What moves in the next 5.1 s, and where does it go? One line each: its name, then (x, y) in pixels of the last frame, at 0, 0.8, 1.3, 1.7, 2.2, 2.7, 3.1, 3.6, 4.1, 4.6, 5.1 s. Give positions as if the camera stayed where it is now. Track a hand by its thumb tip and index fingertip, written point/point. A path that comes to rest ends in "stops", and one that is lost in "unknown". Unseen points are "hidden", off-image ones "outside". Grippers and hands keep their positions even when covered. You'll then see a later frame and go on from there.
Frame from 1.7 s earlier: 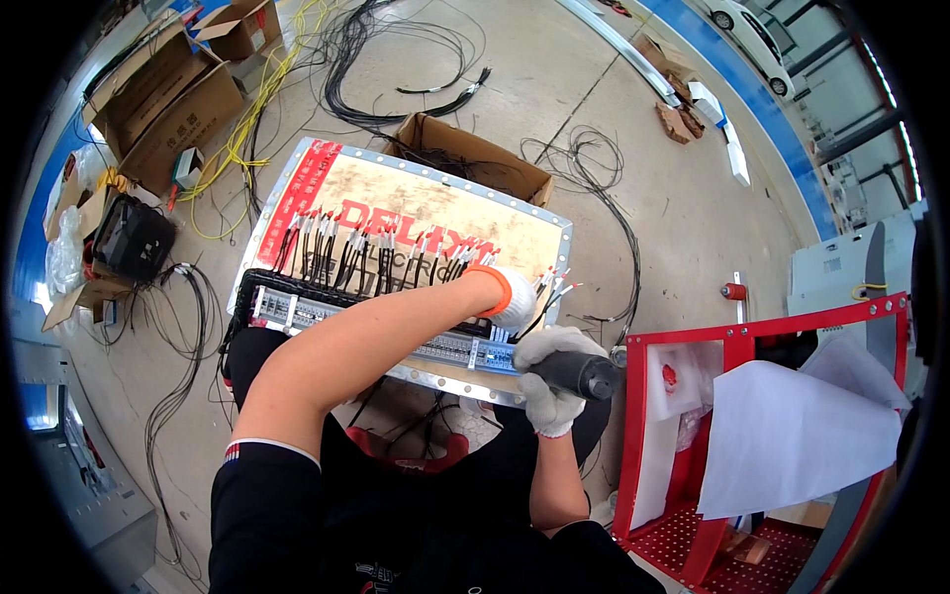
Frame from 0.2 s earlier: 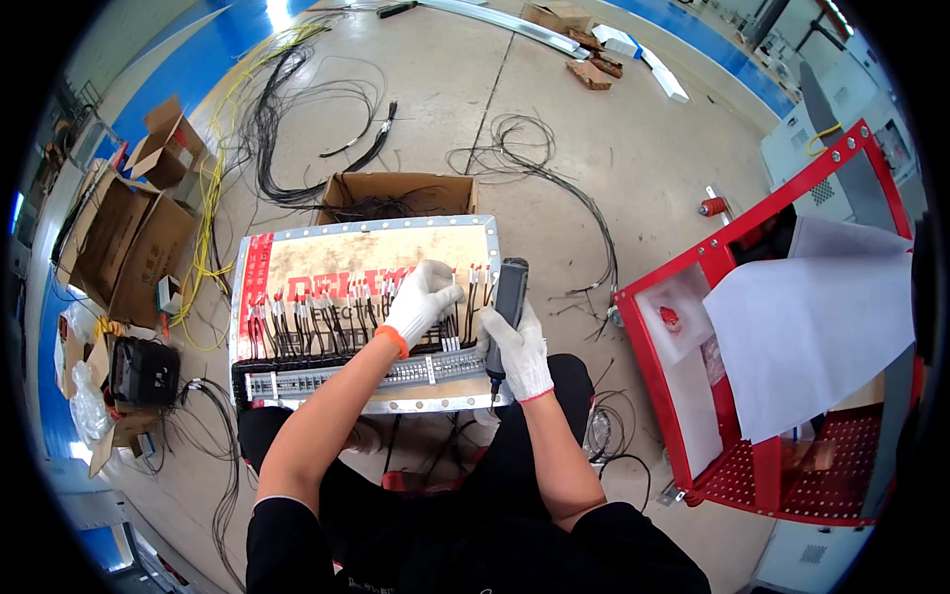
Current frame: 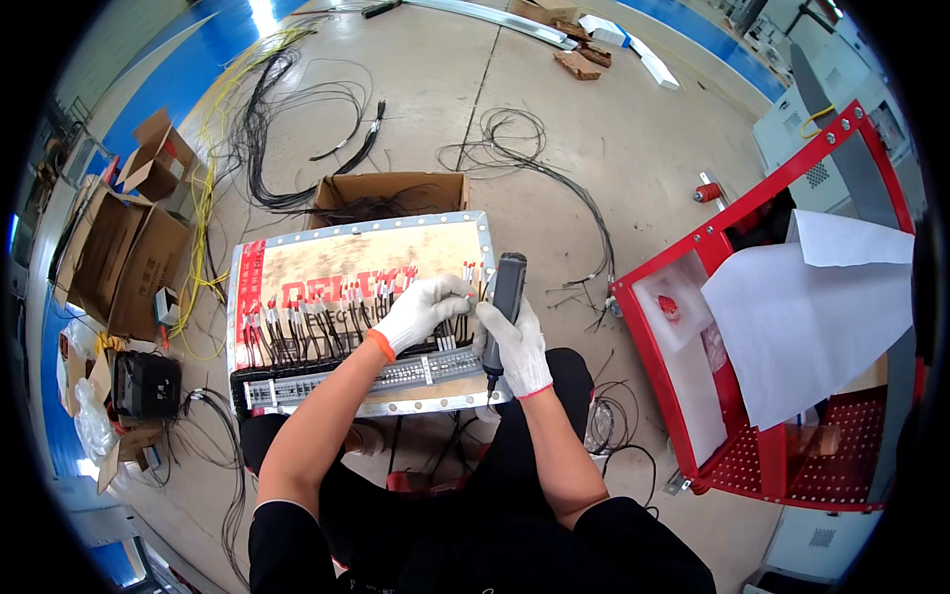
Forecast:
dark gray electric screwdriver: (503, 310) (486, 299) (517, 310) (514, 309) (554, 328) (541, 352) (519, 360) (509, 365) (510, 356) (506, 354) (564, 310)
black wire with white sleeve: (460, 298) (453, 324) (454, 332) (457, 340) stops
left hand: (467, 306)/(470, 297) (461, 318)/(464, 316) (456, 327)/(456, 326) (458, 333)/(456, 327) (464, 332)/(457, 326) (460, 332)/(462, 329) (457, 335)/(460, 333) (462, 336)/(466, 333) (459, 334)/(467, 332) (459, 337)/(470, 334) (461, 330)/(462, 325)
right hand: (483, 305)/(488, 302) (469, 319)/(494, 303) (495, 305)/(507, 305) (493, 304)/(505, 304) (530, 327)/(549, 302) (493, 354)/(529, 324) (474, 378)/(497, 331) (473, 396)/(498, 333) (464, 380)/(498, 329) (456, 379)/(488, 331) (547, 309)/(550, 290)

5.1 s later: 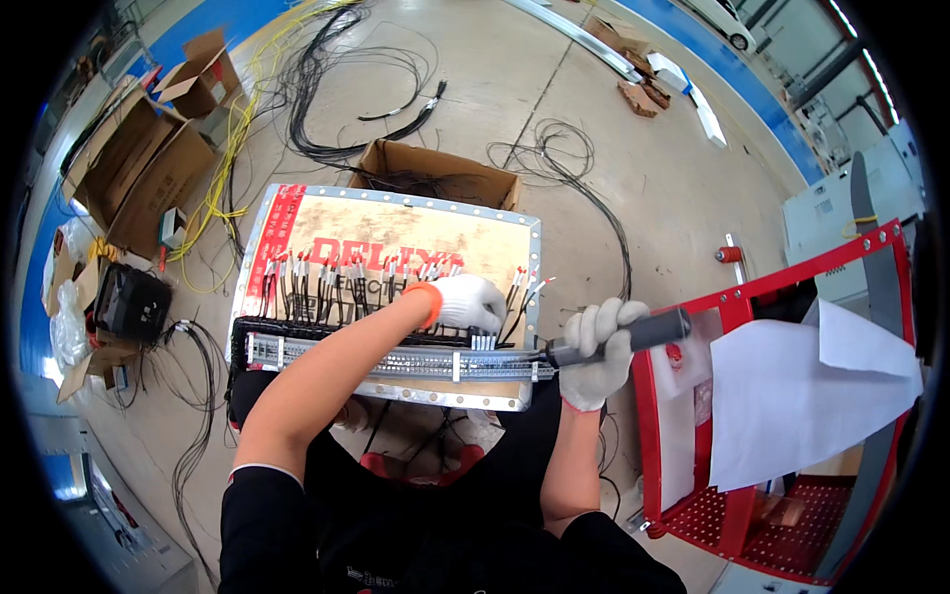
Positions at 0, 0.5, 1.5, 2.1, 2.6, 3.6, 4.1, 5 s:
dark gray electric screwdriver: (620, 339) (550, 329) (545, 328) (545, 328) (547, 327) (560, 333) (559, 331) (598, 367)
black wire with white sleeve: hidden (509, 303) (509, 303) (509, 297) (512, 289) (497, 334) stops
left hand: (492, 331)/(492, 325) (482, 301)/(483, 298) (488, 336)/(483, 311) (497, 305)/(494, 301) (498, 293)/(501, 285) (487, 327)/(490, 329) (485, 331)/(489, 330) (490, 336)/(489, 326)
right hand: (606, 335)/(611, 317) (529, 318)/(535, 313) (526, 318)/(531, 314) (526, 318)/(530, 310) (529, 319)/(532, 315) (549, 316)/(548, 318) (550, 314)/(550, 314) (574, 365)/(596, 343)

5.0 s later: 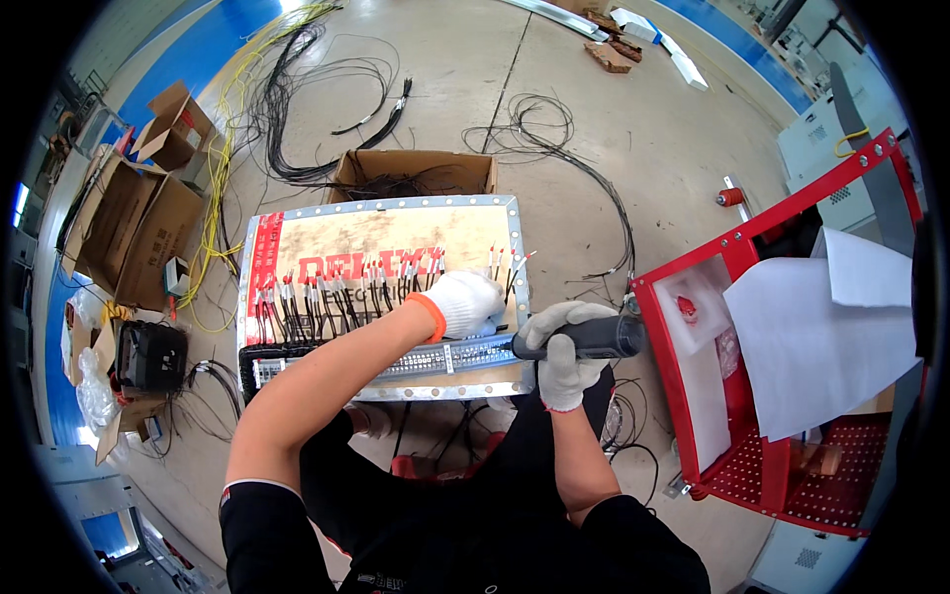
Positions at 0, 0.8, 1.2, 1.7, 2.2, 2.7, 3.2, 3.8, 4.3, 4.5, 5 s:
dark gray electric screwdriver: (582, 339) (549, 355) (550, 358) (551, 350) (537, 351) (599, 305) (544, 306) stops
left hand: (483, 322)/(481, 312) (486, 317)/(493, 314) (486, 317)/(487, 314) (483, 316)/(490, 316) (486, 314)/(491, 312) (495, 319)/(479, 294) (490, 309)/(485, 296) (482, 282)/(466, 266) (480, 275)/(489, 272) (477, 268)/(482, 276) (489, 301)/(502, 292)
right hand: (554, 341)/(578, 314) (518, 385)/(529, 324) (500, 375)/(534, 324) (493, 370)/(530, 322) (478, 364)/(502, 333) (605, 295)/(606, 283) (531, 291)/(533, 289) (530, 291)/(529, 290) (534, 284)/(537, 283) (523, 289)/(526, 286) (525, 292)/(525, 291)

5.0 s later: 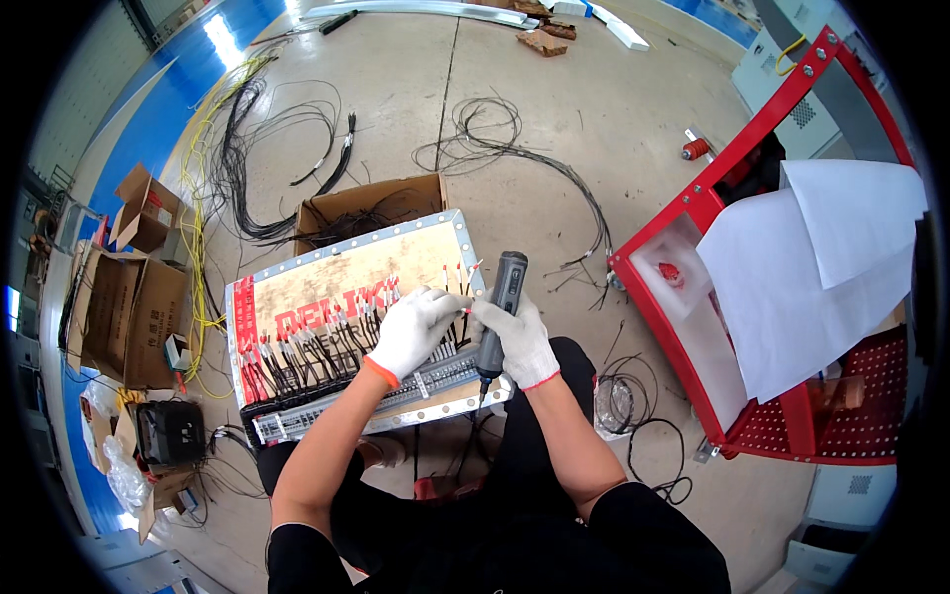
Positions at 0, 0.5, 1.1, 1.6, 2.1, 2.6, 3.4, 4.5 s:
dark gray electric screwdriver: (500, 310) (488, 303) (506, 311) (504, 311) (505, 311) (546, 328) (506, 382) (477, 386)
black wire with white sleeve: (456, 306) (450, 333) (454, 342) (457, 346) (459, 348) stops
left hand: (452, 319)/(463, 307) (461, 317)/(459, 319) (459, 335)/(455, 329) (459, 330)/(455, 324) (467, 340)/(460, 328) (464, 337)/(459, 331) stops
right hand: (479, 304)/(482, 302) (471, 329)/(485, 309) (480, 312)/(491, 298) (477, 312)/(488, 298) (476, 310)/(488, 297) (512, 327)/(535, 301) (471, 410)/(487, 350) (450, 415)/(453, 355)

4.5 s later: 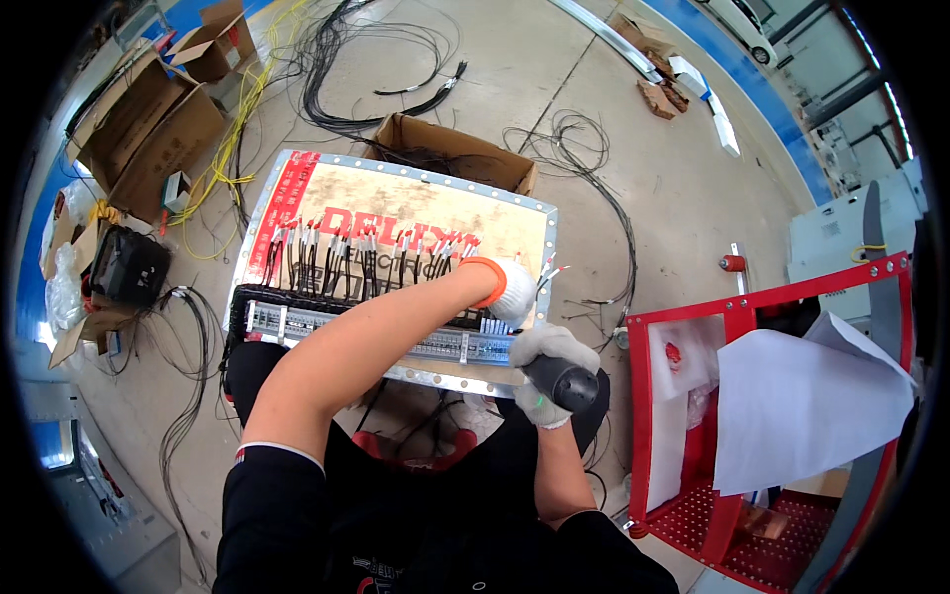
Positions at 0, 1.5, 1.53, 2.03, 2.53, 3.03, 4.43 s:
dark gray electric screwdriver: (560, 380) (585, 361) (585, 361) (582, 363) (583, 361) (625, 333) (561, 323)
left hand: (509, 319)/(504, 314) (511, 321)/(508, 315) (512, 322)/(507, 315) (507, 323)/(511, 322) (507, 322)/(511, 322) (520, 311)/(514, 305) (535, 283)/(537, 275)
right hand: (521, 398)/(546, 342) (534, 379)/(580, 329) (534, 379)/(580, 329) (531, 376)/(576, 331) (527, 375)/(571, 331) (610, 320)/(630, 312) (547, 307)/(553, 301)

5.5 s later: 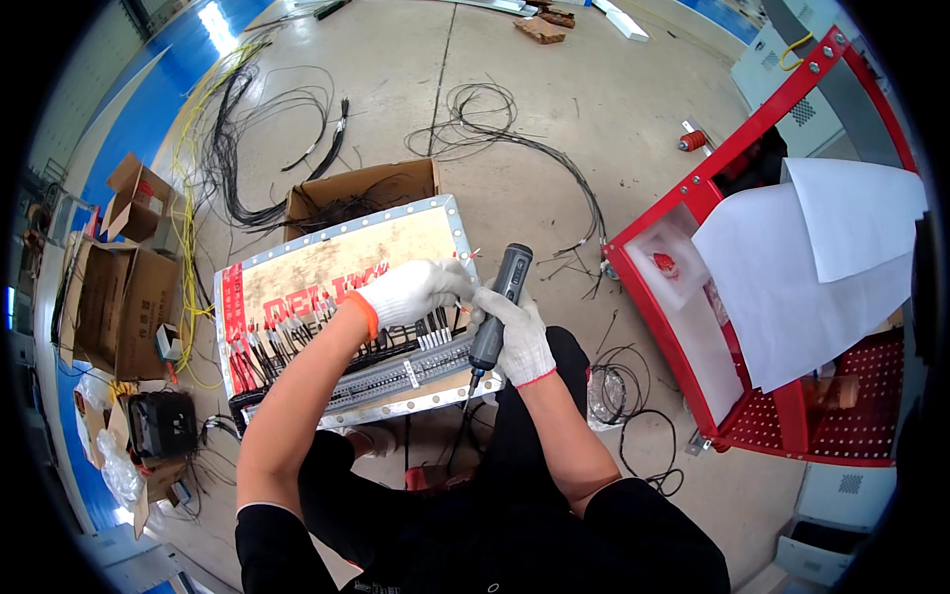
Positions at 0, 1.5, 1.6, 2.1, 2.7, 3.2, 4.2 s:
dark gray electric screwdriver: (500, 304) (508, 305) (507, 303) (539, 341) (508, 370) (494, 358) (506, 367)
black wire with white sleeve: (459, 304) (460, 328) (462, 328) (460, 330) (458, 329) (463, 326) (467, 324)
left hand: (453, 301)/(462, 303) (453, 320)/(451, 313) (454, 319)/(453, 313) (451, 318)/(453, 315) (448, 323)/(454, 316) (451, 322)/(455, 314) (461, 315)/(461, 312)
right hand: (482, 293)/(486, 287) (492, 286)/(491, 289) (497, 282)/(492, 286) (511, 351)/(529, 311) (465, 405)/(481, 336) (466, 392)/(465, 332) (478, 399)/(495, 332)

